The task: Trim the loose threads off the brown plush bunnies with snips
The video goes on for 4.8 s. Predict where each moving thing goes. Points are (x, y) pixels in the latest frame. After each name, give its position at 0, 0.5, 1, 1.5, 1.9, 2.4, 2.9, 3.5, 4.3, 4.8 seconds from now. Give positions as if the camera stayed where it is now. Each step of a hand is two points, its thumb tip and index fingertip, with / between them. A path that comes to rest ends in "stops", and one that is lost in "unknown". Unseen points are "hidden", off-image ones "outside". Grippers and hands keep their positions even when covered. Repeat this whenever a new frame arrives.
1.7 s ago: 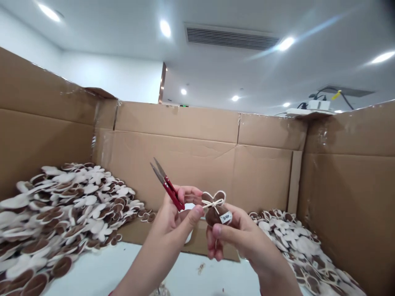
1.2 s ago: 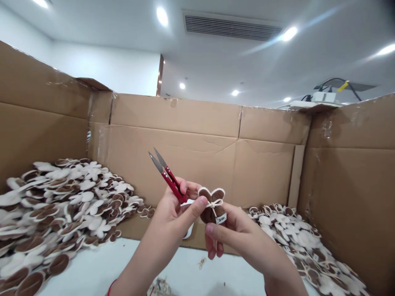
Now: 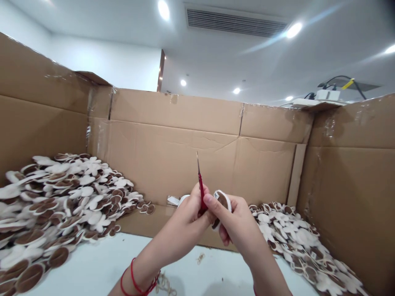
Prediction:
red thread snips: (201, 186) (183, 177) (178, 188) (174, 180) (196, 182) (193, 187) (181, 195) (177, 196) (197, 185) (194, 193)
brown plush bunny: (221, 205) (211, 210) (210, 208) (210, 223) (211, 220) (219, 233) (213, 230) (210, 226) (225, 217) (217, 234)
left hand: (220, 201)/(211, 207) (214, 197)/(199, 194) (207, 197)/(192, 194) (210, 198)/(193, 196) (218, 219)/(205, 206) (222, 217)/(206, 201) (205, 212)/(194, 201) (198, 212)/(190, 212) (230, 230)/(209, 213) (217, 227)/(208, 214)
right hand: (204, 193)/(216, 220) (213, 189)/(202, 213) (214, 191)/(220, 225) (217, 197)/(209, 237) (207, 194)/(209, 227) (210, 198)/(213, 236) (211, 206)/(201, 237) (217, 217)/(221, 245) (194, 241)/(205, 249) (198, 244)/outside

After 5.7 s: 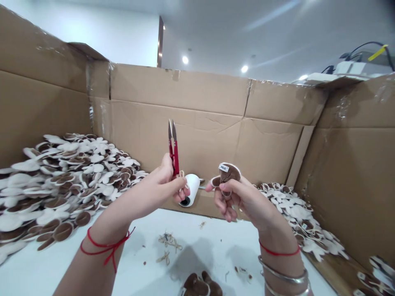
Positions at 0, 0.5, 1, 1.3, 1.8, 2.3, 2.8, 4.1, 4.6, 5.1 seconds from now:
red thread snips: (173, 150) (176, 150) (201, 164) (215, 180) (260, 172) (206, 186) (215, 186) (223, 187) (217, 187) (211, 186)
brown plush bunny: (226, 178) (215, 187) (212, 195) (217, 212) (214, 191) (195, 155) (202, 160) (205, 162) (201, 163) (198, 163)
left hand: (192, 177)/(182, 168) (196, 174)/(178, 170) (215, 192)/(210, 179) (222, 209)/(224, 190) (217, 188)/(217, 179) (200, 161)/(196, 164) (210, 169)/(207, 170) (215, 174)/(218, 172) (204, 171)/(208, 181) (203, 175)/(202, 188)
right hand: (218, 188)/(208, 189) (213, 192)/(216, 202) (210, 195)/(216, 208) (215, 174)/(208, 168) (284, 155)/(258, 170) (210, 164)/(204, 201) (214, 160)/(211, 196) (219, 160)/(219, 195) (215, 162)/(213, 199) (205, 164)/(210, 200)

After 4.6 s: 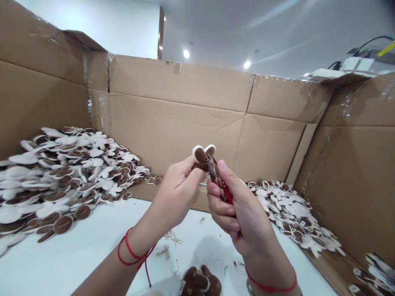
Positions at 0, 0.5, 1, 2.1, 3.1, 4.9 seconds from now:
red thread snips: (220, 183) (214, 182) (222, 187) (225, 188) (227, 188) hidden
brown plush bunny: (203, 159) (200, 158) (200, 167) stops
left hand: (206, 166)/(210, 177) (205, 170)/(205, 184) (206, 165)/(207, 195) (208, 165)/(209, 200) (204, 162)/(201, 187) (200, 164)/(201, 187)
right hand: (219, 157)/(216, 195) (209, 159)/(213, 196) (216, 159)/(218, 200) (218, 160)/(223, 201) (220, 161)/(222, 201) unknown

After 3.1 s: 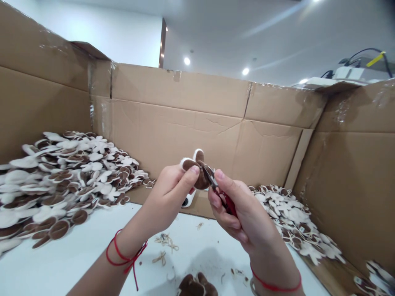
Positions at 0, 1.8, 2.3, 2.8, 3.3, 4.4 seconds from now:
red thread snips: (220, 192) hidden hidden (281, 228) (239, 183) (245, 179)
brown plush bunny: (197, 172) (197, 171) (199, 174) (200, 174) (209, 172) (216, 183)
left hand: (199, 167)/(196, 191) (196, 169)/(196, 192) (199, 169)/(200, 194) (199, 168)/(192, 196) (215, 178)/(204, 203) (213, 182)/(214, 179)

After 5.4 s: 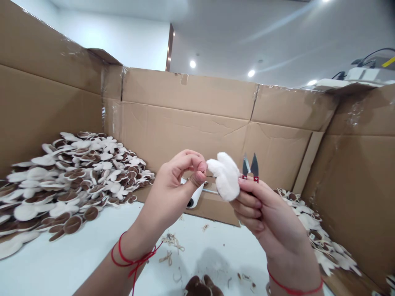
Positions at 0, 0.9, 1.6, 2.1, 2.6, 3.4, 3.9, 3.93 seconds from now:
red thread snips: (250, 174) (243, 181) (261, 177) (243, 184) (236, 193) (227, 205) stops
brown plush bunny: (225, 176) (215, 180) (225, 180) (207, 194) (209, 208) (213, 216) stops
left hand: (211, 167)/(200, 186) (202, 167)/(204, 178) (205, 175)/(214, 187) (202, 164)/(201, 178) (198, 172)/(203, 188) (209, 178)/(210, 197) (209, 180)/(212, 200) (208, 180)/(213, 200)
right hand: (236, 179)/(250, 193) (212, 177)/(211, 185) (230, 170)/(237, 189) (210, 185)/(222, 210) (235, 186)/(237, 220) (224, 203)/(249, 238) stops

